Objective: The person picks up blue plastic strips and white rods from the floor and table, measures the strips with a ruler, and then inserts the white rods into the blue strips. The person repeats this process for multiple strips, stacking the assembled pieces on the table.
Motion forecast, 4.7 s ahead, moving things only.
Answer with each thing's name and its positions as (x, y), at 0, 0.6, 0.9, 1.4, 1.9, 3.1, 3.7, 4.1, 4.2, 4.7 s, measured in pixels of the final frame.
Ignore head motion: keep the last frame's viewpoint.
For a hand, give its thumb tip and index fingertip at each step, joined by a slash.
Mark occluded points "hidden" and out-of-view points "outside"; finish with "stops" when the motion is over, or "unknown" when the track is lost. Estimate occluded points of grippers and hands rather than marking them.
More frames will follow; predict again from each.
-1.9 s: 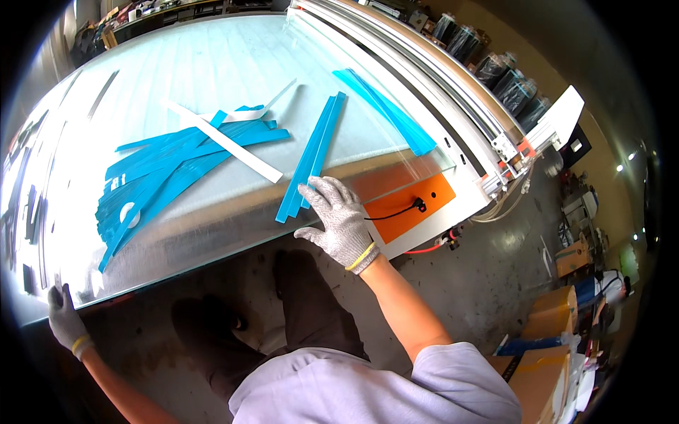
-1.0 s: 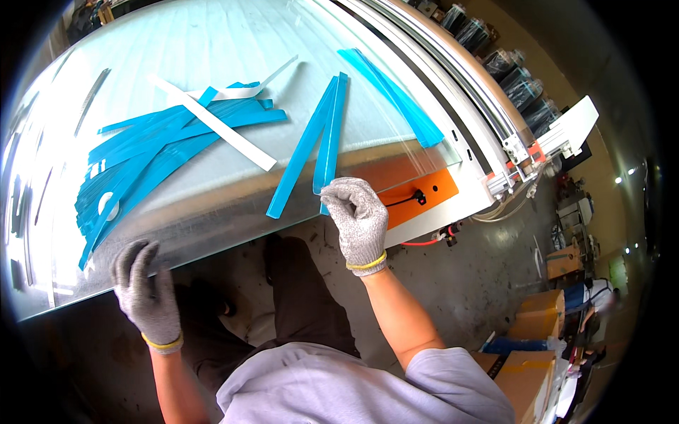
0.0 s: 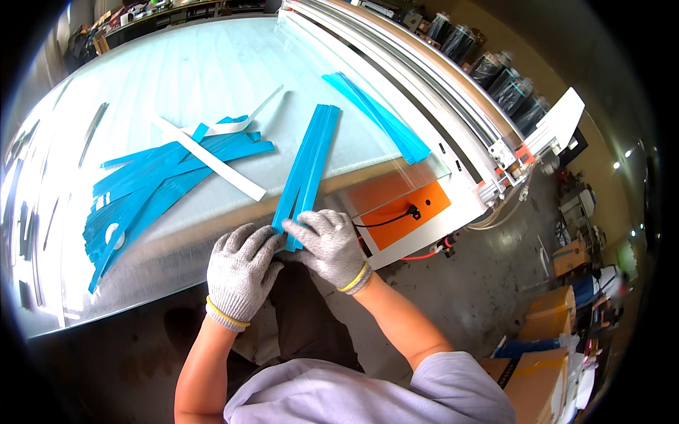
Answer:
bundle of blue plastic strips: (310, 170) (303, 175) (298, 164) (296, 211) (269, 239) (220, 245) (203, 255) (198, 282) (197, 295) (215, 302)
left hand: (276, 266)/(277, 238) (243, 255)/(236, 239) (284, 243)/(285, 211) (193, 263)/(194, 248) (242, 248)/(245, 230) (246, 245)/(247, 227) (259, 244)/(255, 227) (267, 273)/(268, 259) (271, 286)/(272, 267) (282, 308)/(284, 293)
right hand: (295, 251)/(290, 223) (310, 216)/(308, 177) (305, 163)/(284, 145) (293, 211)/(301, 200) (308, 233)/(293, 212) (325, 227)/(331, 173) (302, 243)/(304, 183) (298, 262)/(296, 248) (301, 273)/(303, 264) (317, 290)/(318, 278)

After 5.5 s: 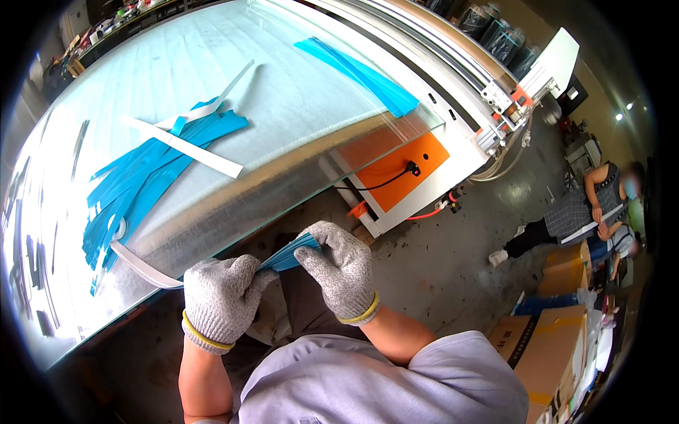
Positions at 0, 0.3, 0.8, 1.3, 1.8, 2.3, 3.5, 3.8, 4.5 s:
bundle of blue plastic strips: (196, 282) (196, 282) (196, 278) (191, 254) (197, 207) (198, 207) (185, 212) (197, 197) (231, 177)
left hand: (273, 274)/(255, 278) (274, 272)/(254, 277) (272, 267)/(251, 270) (251, 246)/(248, 232) (245, 312)/(248, 306) (307, 329)/(317, 321) (240, 277)/(242, 268) (173, 290)/(166, 272) (143, 269)/(127, 258)
right hand: (293, 249)/(300, 242) (297, 251)/(300, 238) (292, 250)/(297, 219) (291, 222)/(283, 207) (284, 172)/(281, 167) (294, 168)/(287, 163) (292, 169)/(289, 167) (302, 163)/(299, 162) (323, 156)/(320, 153)

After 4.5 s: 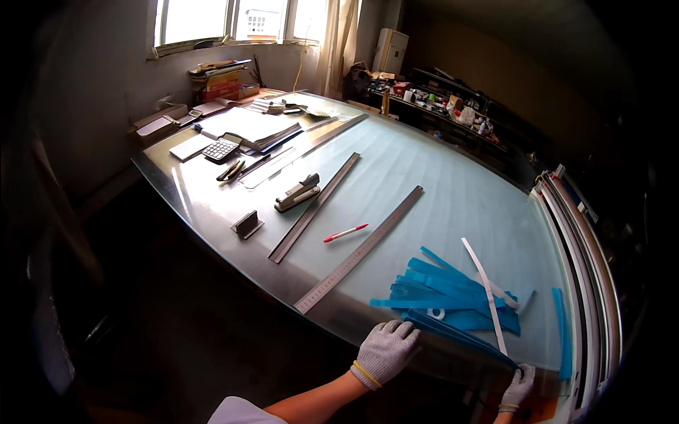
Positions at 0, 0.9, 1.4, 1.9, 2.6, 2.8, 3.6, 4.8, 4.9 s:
bundle of blue plastic strips: (465, 338) (446, 340) (453, 333) (452, 356) (467, 367) (461, 365) (480, 367) stops
left hand: (418, 347)/(417, 331) (400, 345)/(407, 327) (394, 343)/(406, 320) (450, 376)/(476, 354) (480, 381)/(488, 375) (481, 382)/(488, 377) (502, 373)/(488, 375) (493, 379)/(495, 372) (493, 379)/(495, 372)
right hand: (517, 373)/(518, 371) (511, 370)/(512, 368) (511, 369)/(511, 367) (498, 377)/(501, 374) (492, 390)/(520, 362) (497, 386)/(512, 369) (505, 381)/(512, 362) (500, 390)/(532, 373) (499, 390)/(531, 374)

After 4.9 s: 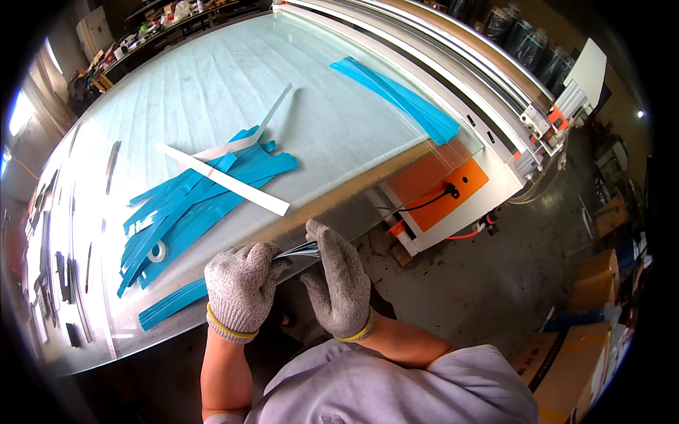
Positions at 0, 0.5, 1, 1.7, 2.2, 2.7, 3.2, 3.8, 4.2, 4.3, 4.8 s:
left hand: (283, 264)/(273, 256) (284, 266)/(274, 257) (285, 265)/(275, 257) (283, 266)/(273, 257) (277, 273)/(272, 258) (274, 271)/(273, 256) (271, 273)/(270, 256) (287, 282)/(283, 277) (272, 265)/(275, 282) (266, 262)/(270, 284) (273, 265)/(274, 284)
right hand: (307, 271)/(321, 226) (311, 275)/(323, 232) (310, 275)/(322, 231) (308, 273)/(322, 229) (310, 277)/(323, 240) (310, 279)/(319, 248) (306, 282)/(309, 257) (314, 270)/(320, 245) (279, 293)/(268, 247) (275, 286)/(265, 250) (278, 286)/(270, 248)

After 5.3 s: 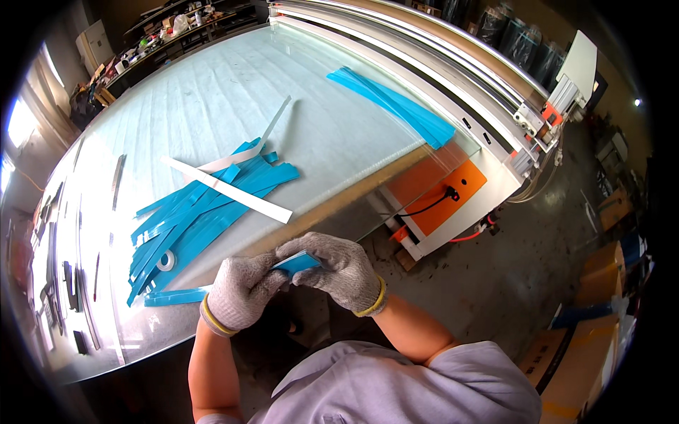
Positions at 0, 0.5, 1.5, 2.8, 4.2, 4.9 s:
bundle of blue plastic strips: (221, 290) (226, 287) (183, 320) (217, 296) (210, 301) (210, 304)
small white tape roll: (165, 260) (165, 260) (165, 260) (300, 262) (279, 282) (276, 280)
left hand: (285, 275)/(284, 269) (281, 289)/(279, 277) (258, 339)/(248, 332) (274, 272)/(275, 258) (263, 275)/(266, 266) (259, 271)/(262, 270)
right hand: (290, 283)/(284, 253) (312, 270)/(309, 256) (182, 264)/(167, 256) (309, 268)/(298, 241) (284, 292)/(282, 261) (281, 290)/(284, 268)

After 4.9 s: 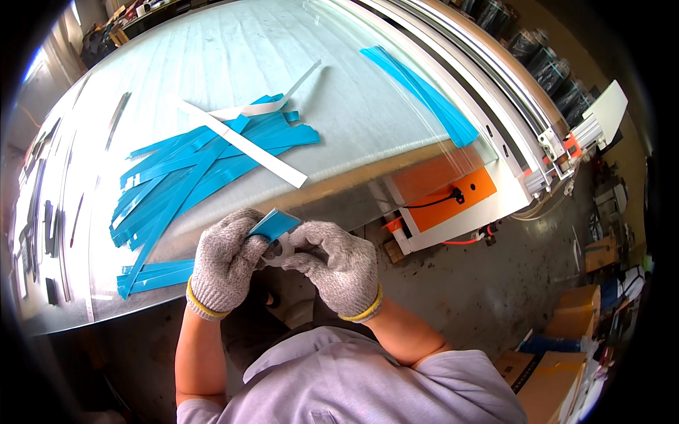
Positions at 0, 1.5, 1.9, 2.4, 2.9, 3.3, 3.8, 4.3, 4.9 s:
bundle of blue plastic strips: (199, 267) (189, 263) (184, 255) (192, 255) (195, 255) (203, 259) (200, 255) (200, 264) (200, 257)
small white tape roll: (278, 250) (271, 233) (285, 218) (288, 216) (291, 214) (293, 212) (298, 270) (287, 228) hidden
left hand: (263, 237)/(265, 236) (257, 218)/(263, 211) (257, 206)/(256, 214) (275, 219)/(269, 225) (282, 237)/(276, 233) (287, 253)/(275, 259) (274, 245)/(268, 249) (281, 251)/(273, 256) (286, 233)/(279, 233)
right hand: (283, 262)/(292, 237) (287, 237)/(281, 212) (304, 216)/(303, 216) (288, 221)/(289, 200) (295, 223)/(299, 184) (356, 204)/(306, 191) (326, 276)/(321, 288) (325, 236)/(319, 247) (300, 232)/(302, 226)

